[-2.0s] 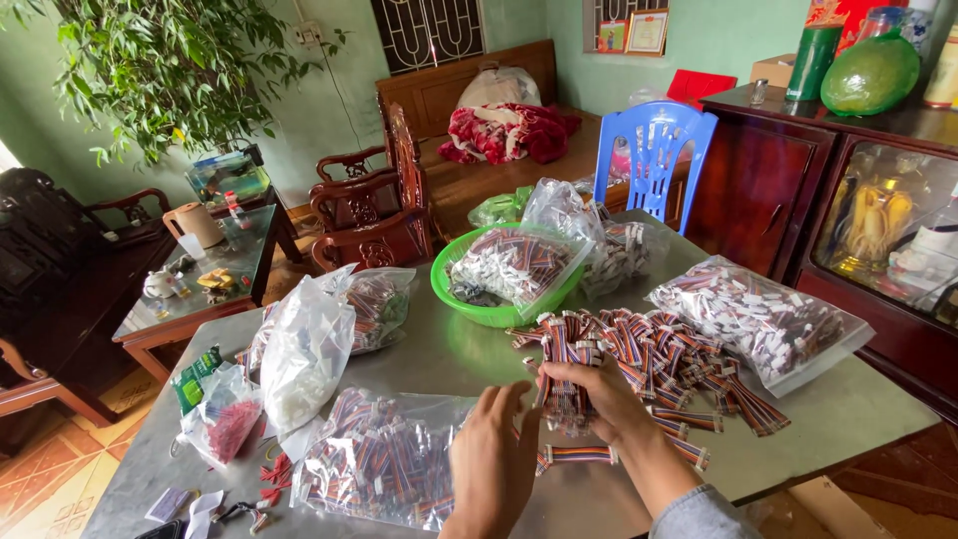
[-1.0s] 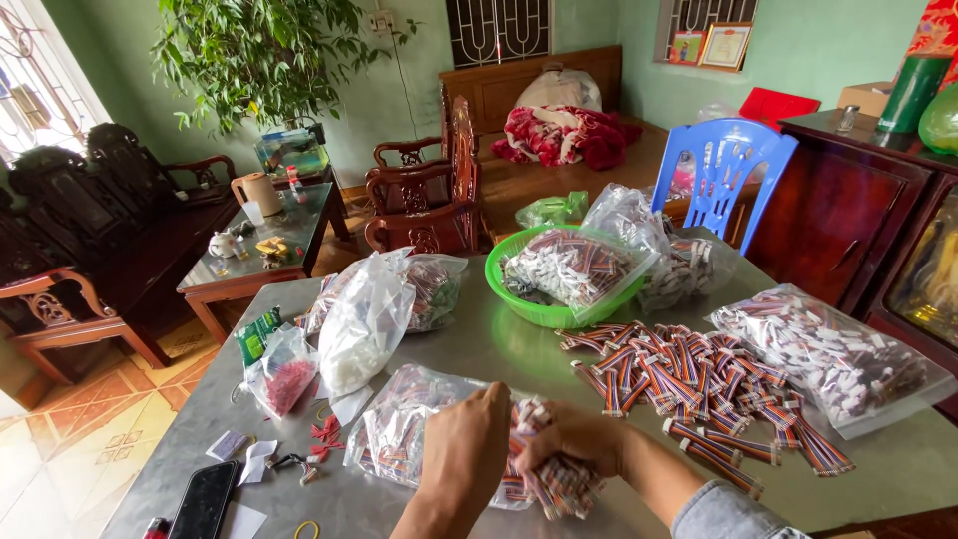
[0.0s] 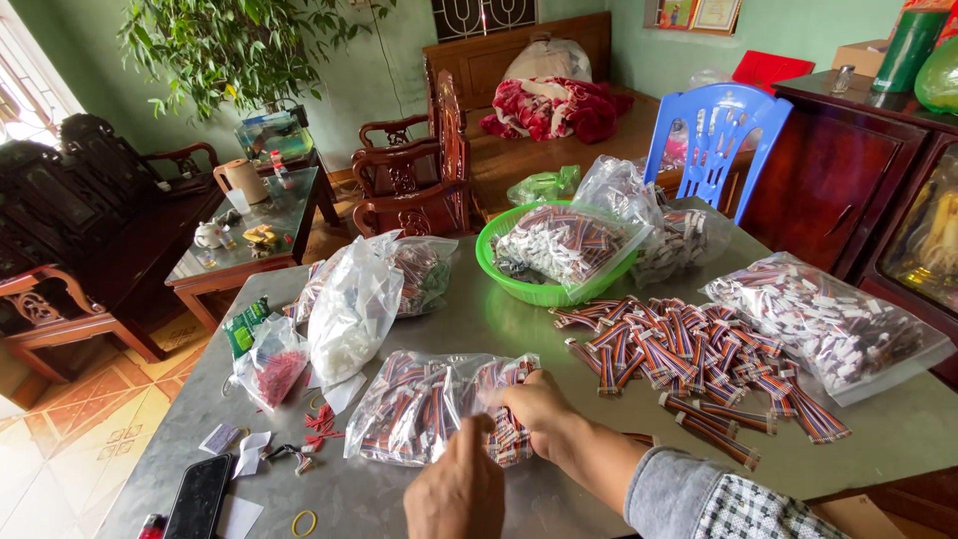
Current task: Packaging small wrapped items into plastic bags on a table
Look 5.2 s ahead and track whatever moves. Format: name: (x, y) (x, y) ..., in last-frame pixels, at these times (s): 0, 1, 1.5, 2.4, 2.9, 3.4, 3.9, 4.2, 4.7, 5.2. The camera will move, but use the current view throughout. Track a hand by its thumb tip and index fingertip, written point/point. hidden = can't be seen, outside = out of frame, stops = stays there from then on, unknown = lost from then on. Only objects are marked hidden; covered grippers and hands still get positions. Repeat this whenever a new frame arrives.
clear zip bag of ribbon cables: (431, 407) (435, 410) (430, 413) (446, 415) (439, 404) (446, 413) (450, 421) (456, 418) (391, 380) (409, 379)
bunch of ribbon cables: hidden hidden hidden hidden hidden hidden hidden hidden (600, 428) (703, 414)
left hand: (488, 459)/(492, 433) (476, 465)/(517, 430) (470, 461)/(494, 451) (339, 360)/(368, 351) (475, 470)/(408, 394) (466, 467)/(419, 399) (467, 471)/(421, 410) (467, 474)/(417, 398) (429, 431)/(382, 398) (432, 435)/(376, 395)
right hand: (477, 397)/(495, 400) (485, 367)/(484, 390) (524, 394)/(526, 409) (516, 321)/(514, 337) (463, 367)/(455, 370) (455, 426)/(449, 399) (439, 449)/(425, 418) (438, 443)/(434, 417) (603, 440)/(602, 413) (692, 421)/(717, 378)

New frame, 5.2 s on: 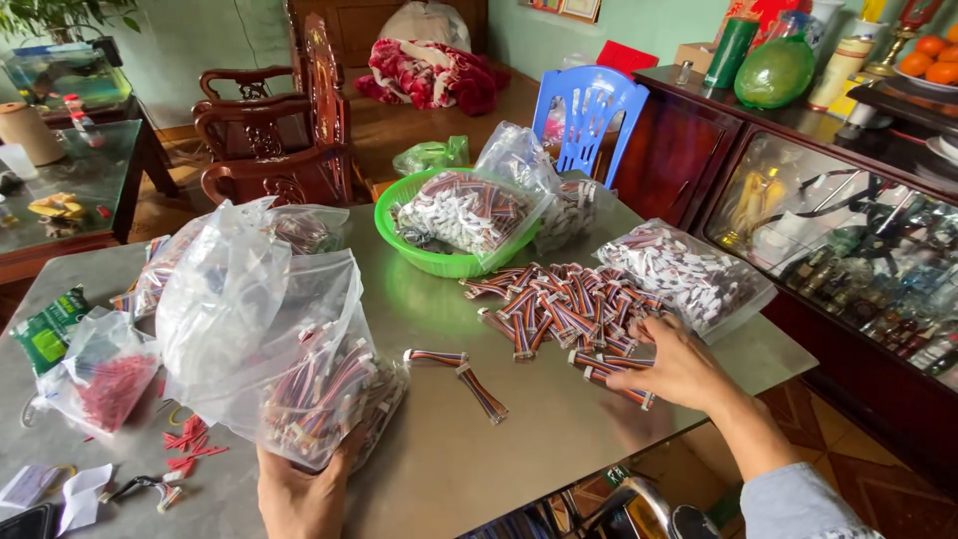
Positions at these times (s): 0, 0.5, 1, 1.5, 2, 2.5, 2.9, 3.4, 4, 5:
clear zip bag of ribbon cables: (320, 371) (311, 370) (316, 373) (310, 368) (313, 369) (317, 367) (317, 368) (320, 367) (313, 368) (409, 387)
bunch of ribbon cables: (617, 368) (588, 335) (616, 331) (562, 301) (541, 272) (512, 293) (509, 329) (518, 296) (541, 284) (337, 229)
left hand: (357, 432)/(277, 395) (360, 435)/(287, 392) (355, 432)/(286, 400) (357, 430)/(286, 397) (353, 433)/(287, 396) (357, 433)/(288, 394) (357, 431)/(293, 396) (357, 431)/(297, 396) (366, 428)/(280, 424) (405, 467)/(317, 368)
right hand: (610, 376)/(626, 334) (584, 361)/(584, 345) (610, 317)/(612, 343) (517, 306)/(570, 294) (548, 292)/(553, 298) (491, 318)/(526, 314) (489, 339)/(512, 319) (511, 315)/(507, 314) (515, 303)/(524, 322) (331, 312)/(358, 289)

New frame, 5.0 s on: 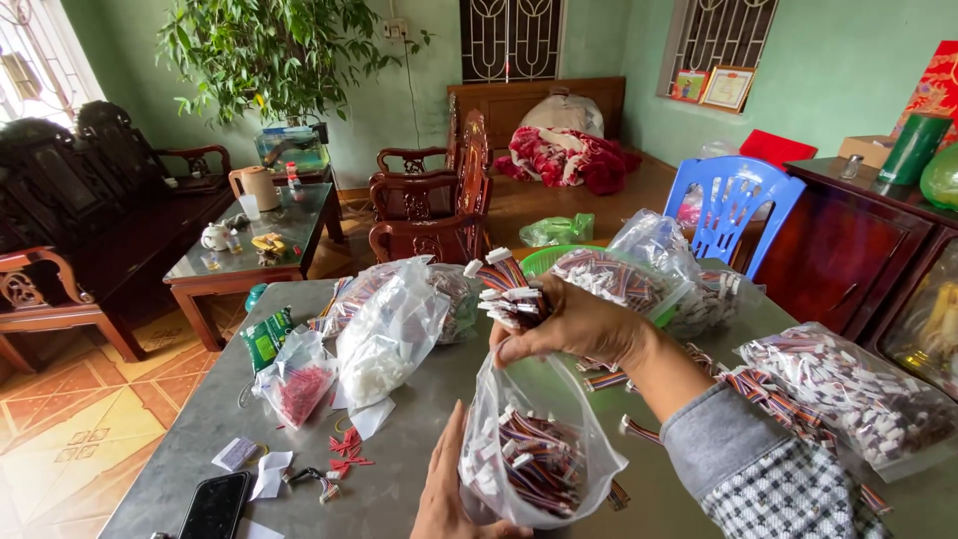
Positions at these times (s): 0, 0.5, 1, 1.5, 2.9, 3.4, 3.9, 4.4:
clear zip bag of ribbon cables: (536, 445) (525, 424) (513, 434) (517, 436) (481, 403) stops
bunch of ribbon cables: (512, 295) (549, 325) (476, 392) hidden hidden hidden hidden hidden
bunch of ribbon cables: hidden hidden hidden hidden (605, 401) (593, 404) (574, 369) (642, 395)
left hand: (526, 523)/(459, 408) (527, 501)/(478, 443) (531, 504)/(472, 444) (528, 513)/(478, 433) (496, 488)/(446, 428) stops
right hand: (497, 361)/(521, 346) (563, 362)/(567, 338) (502, 426)/(505, 406) (518, 447)/(504, 393) (613, 439)/(599, 362) (604, 429)/(598, 399) (570, 388)/(582, 387) (637, 394)/(656, 394)

